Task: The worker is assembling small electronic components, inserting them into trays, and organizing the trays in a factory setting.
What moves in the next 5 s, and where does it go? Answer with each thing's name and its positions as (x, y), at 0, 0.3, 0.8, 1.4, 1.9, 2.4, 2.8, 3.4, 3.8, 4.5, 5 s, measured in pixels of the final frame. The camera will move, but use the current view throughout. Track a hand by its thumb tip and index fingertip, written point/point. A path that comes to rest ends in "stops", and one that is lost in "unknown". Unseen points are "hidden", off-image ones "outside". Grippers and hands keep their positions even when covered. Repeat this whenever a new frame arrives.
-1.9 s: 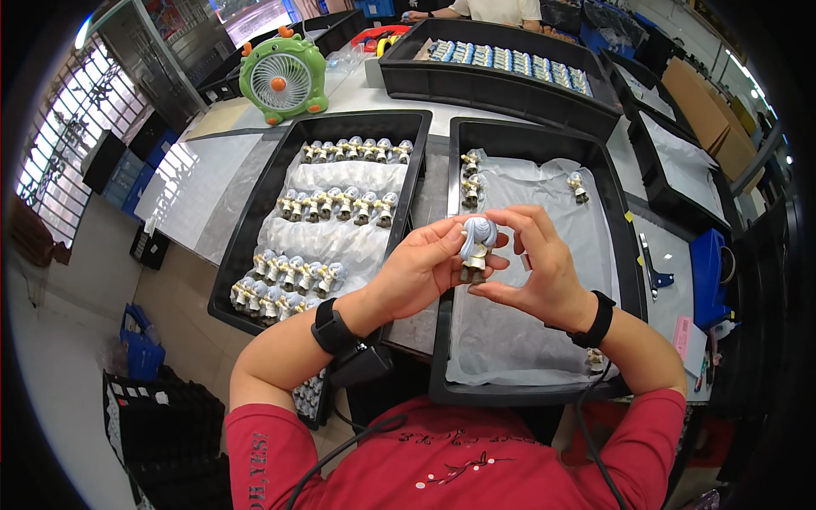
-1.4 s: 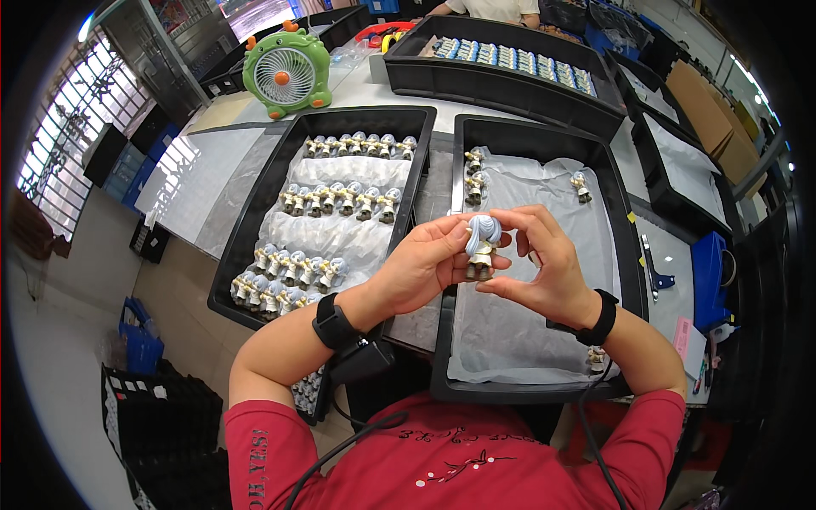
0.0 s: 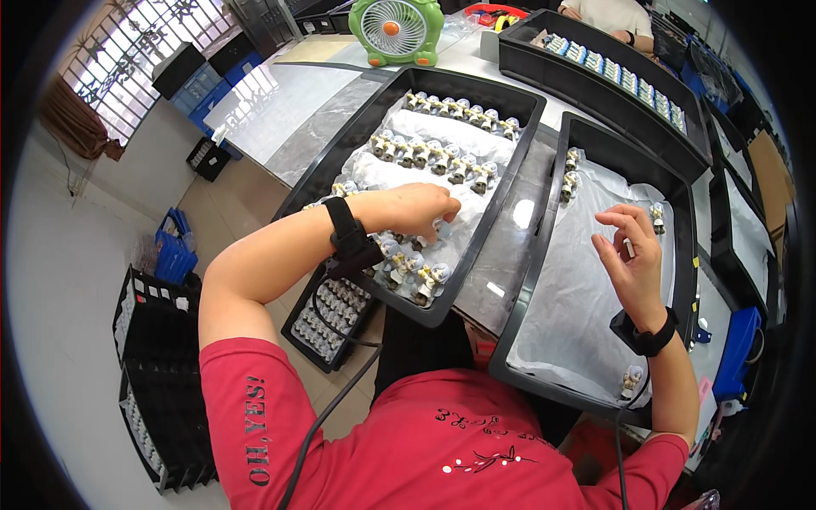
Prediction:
blue-haired figurine in white robe: (657, 217) (656, 216) (655, 215) (591, 208) (589, 233) (588, 234) (586, 236) (589, 234) (594, 229) (587, 243) (589, 238)
left hand: (432, 238)/(446, 219) (435, 237)/(445, 221) (549, 273)/(560, 251) (581, 213)/(585, 192) (579, 228)/(591, 199) (575, 214)/(582, 200) (575, 213)/(583, 206) (578, 233)/(584, 207) (571, 218)/(588, 208) (578, 235)/(585, 215) (578, 218)/(598, 209)
right hand: (600, 240)/(603, 219) (618, 228)/(620, 213) (658, 216)/(665, 205) (589, 241)/(602, 185) (576, 267)/(600, 199) (568, 271)/(596, 200) (567, 274)/(591, 205) (573, 267)/(601, 208) (580, 266)/(602, 209) (571, 275)/(600, 213) (570, 278)/(617, 197)

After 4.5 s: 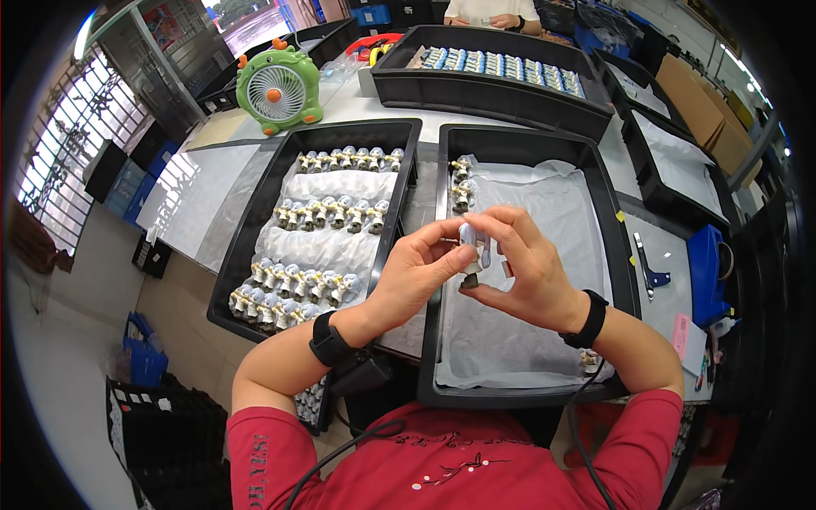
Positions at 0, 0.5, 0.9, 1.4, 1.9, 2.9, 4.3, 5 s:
blue-haired figurine in white robe: (472, 252) (468, 248) (469, 247) (375, 224) (364, 257) (374, 289) (368, 293) (368, 293)
left hand: (466, 246)/(473, 222) (456, 232)/(483, 212) (455, 229)/(485, 210) (381, 229)/(381, 208) (366, 264)/(368, 242) (363, 296)/(366, 274) (294, 317)/(299, 290) (314, 294)/(326, 266)
right hand: (475, 286)/(475, 220) (471, 289)/(486, 198) (475, 288)/(484, 209) (490, 254)/(490, 220) (497, 242)/(493, 225) (500, 241)/(495, 228) (502, 232)/(499, 234) (505, 236)/(502, 237)

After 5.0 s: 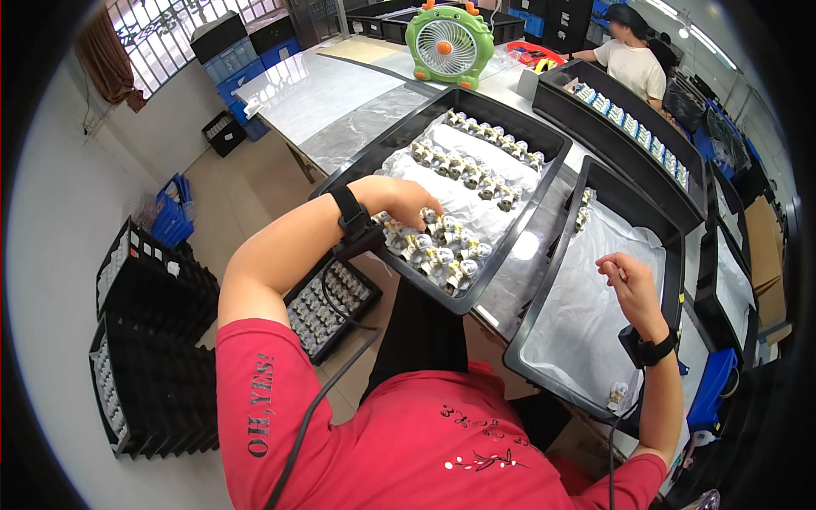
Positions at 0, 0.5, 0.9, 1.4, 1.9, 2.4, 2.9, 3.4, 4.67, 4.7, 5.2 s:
left hand: (419, 231)/(439, 213) (413, 229)/(435, 211) (395, 216)/(411, 198) (396, 222)/(411, 204) (392, 193)/(402, 180) (443, 230)/(461, 224) (454, 240)/(479, 230) (448, 249)/(473, 242) (398, 197)/(416, 199) (397, 198)/(415, 199) (434, 225)/(455, 228)
right hand: (607, 264)/(602, 265) (600, 274)/(597, 273) (596, 282)/(594, 281) (595, 283)/(593, 283) (608, 277)/(606, 276) (631, 342)/(632, 339) (630, 362)/(632, 354) (629, 367)/(631, 357) (630, 376)/(632, 370) (628, 379)/(632, 372) (613, 412)/(624, 388)

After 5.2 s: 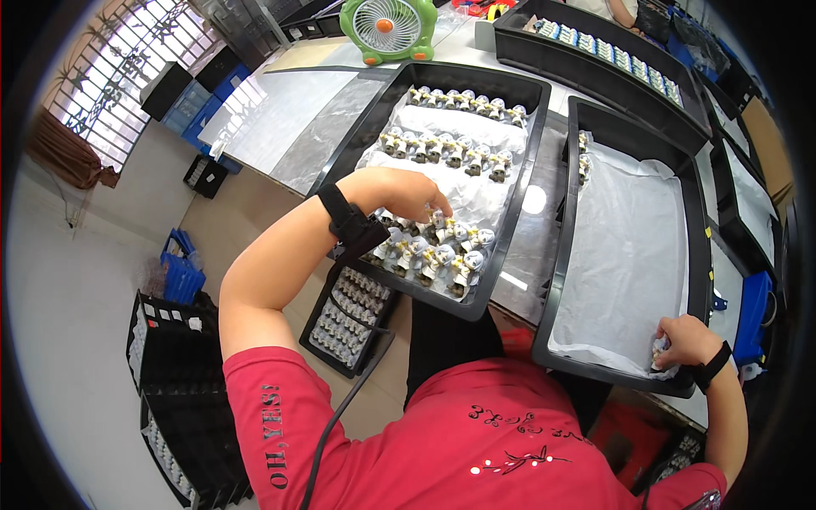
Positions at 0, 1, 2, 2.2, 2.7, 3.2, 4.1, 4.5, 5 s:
left hand: (425, 220)/(449, 215) (433, 221)/(446, 212) (435, 221)/(447, 211) (436, 219)/(446, 211) (439, 223)/(452, 215) (365, 183)/(380, 173) (357, 200)/(362, 185) stops
right hand: (658, 367)/(665, 338) (656, 362)/(662, 338) (656, 368)/(662, 337) (656, 368)/(661, 337) (654, 367)/(659, 338) (661, 295)/(660, 271) (389, 208)/(388, 193) (390, 211)/(390, 193) (391, 202)/(394, 190)

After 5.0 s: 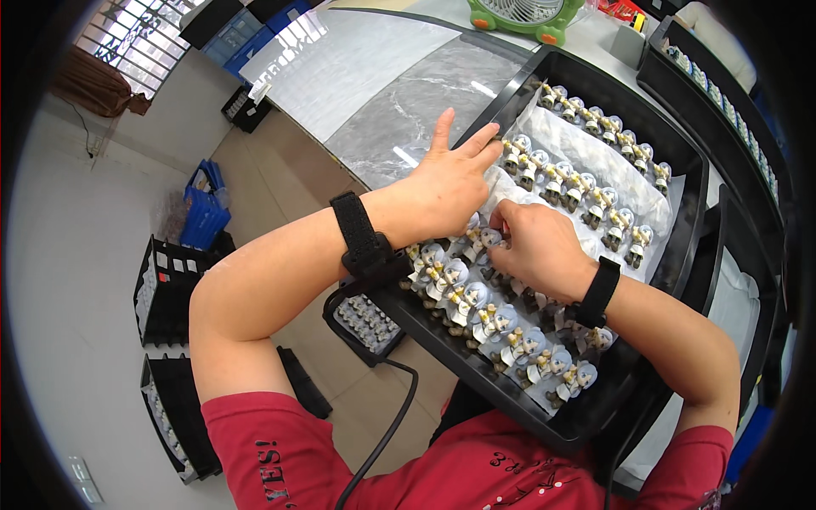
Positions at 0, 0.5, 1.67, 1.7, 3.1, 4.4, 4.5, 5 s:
left hand: (453, 218)/(458, 199) (476, 221)/(480, 200) (486, 221)/(481, 191) (486, 221)/(481, 190) (476, 245)/(497, 230) (501, 264)/(520, 232) (508, 274)/(534, 238) (512, 278)/(541, 241)
right hand: (499, 244)/(505, 225) (513, 228)/(523, 207) (541, 243)/(544, 215) (541, 242)/(543, 215) (524, 279)/(546, 255) (558, 283)/(563, 256) (568, 296)/(577, 273) (580, 307)/(588, 282)

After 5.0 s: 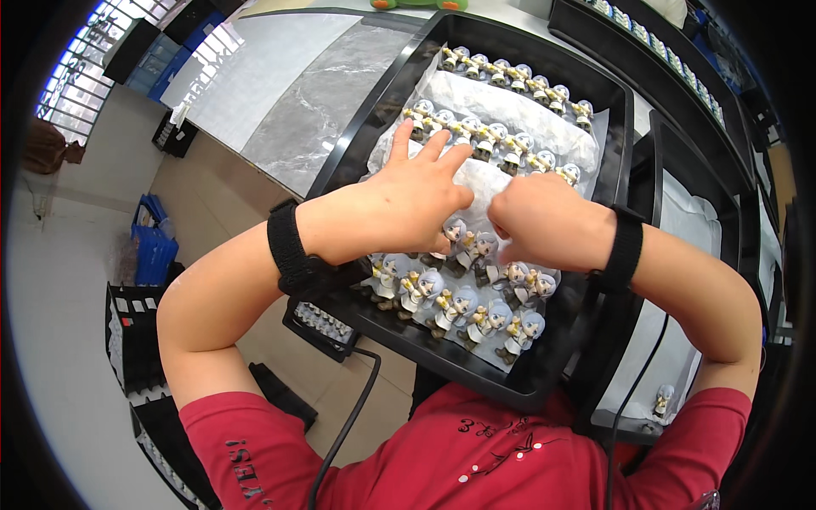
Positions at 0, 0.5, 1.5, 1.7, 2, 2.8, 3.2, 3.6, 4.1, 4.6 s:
blue-haired figurine in white robe: (663, 399) (663, 399) (663, 399) (663, 399) (663, 399) (663, 392) (660, 392) (702, 314) (683, 304) (671, 305)
left hand: (436, 243)/(459, 200) (457, 278)/(476, 257) (473, 283)/(476, 273) (467, 276)/(473, 264) (474, 252)/(496, 225) (667, 255)/(678, 217) (704, 277)/(711, 251) (707, 314)/(706, 274) (690, 319)/(691, 260) (672, 331)/(680, 258)
right hand: (513, 258)/(517, 232) (530, 257)/(525, 255) (545, 267)/(545, 263) (554, 243)/(560, 223) (668, 269)/(670, 255) (661, 398)/(673, 379) (658, 403)/(669, 377) (704, 328)/(711, 296) (658, 353)/(705, 278) (647, 334)/(693, 283)

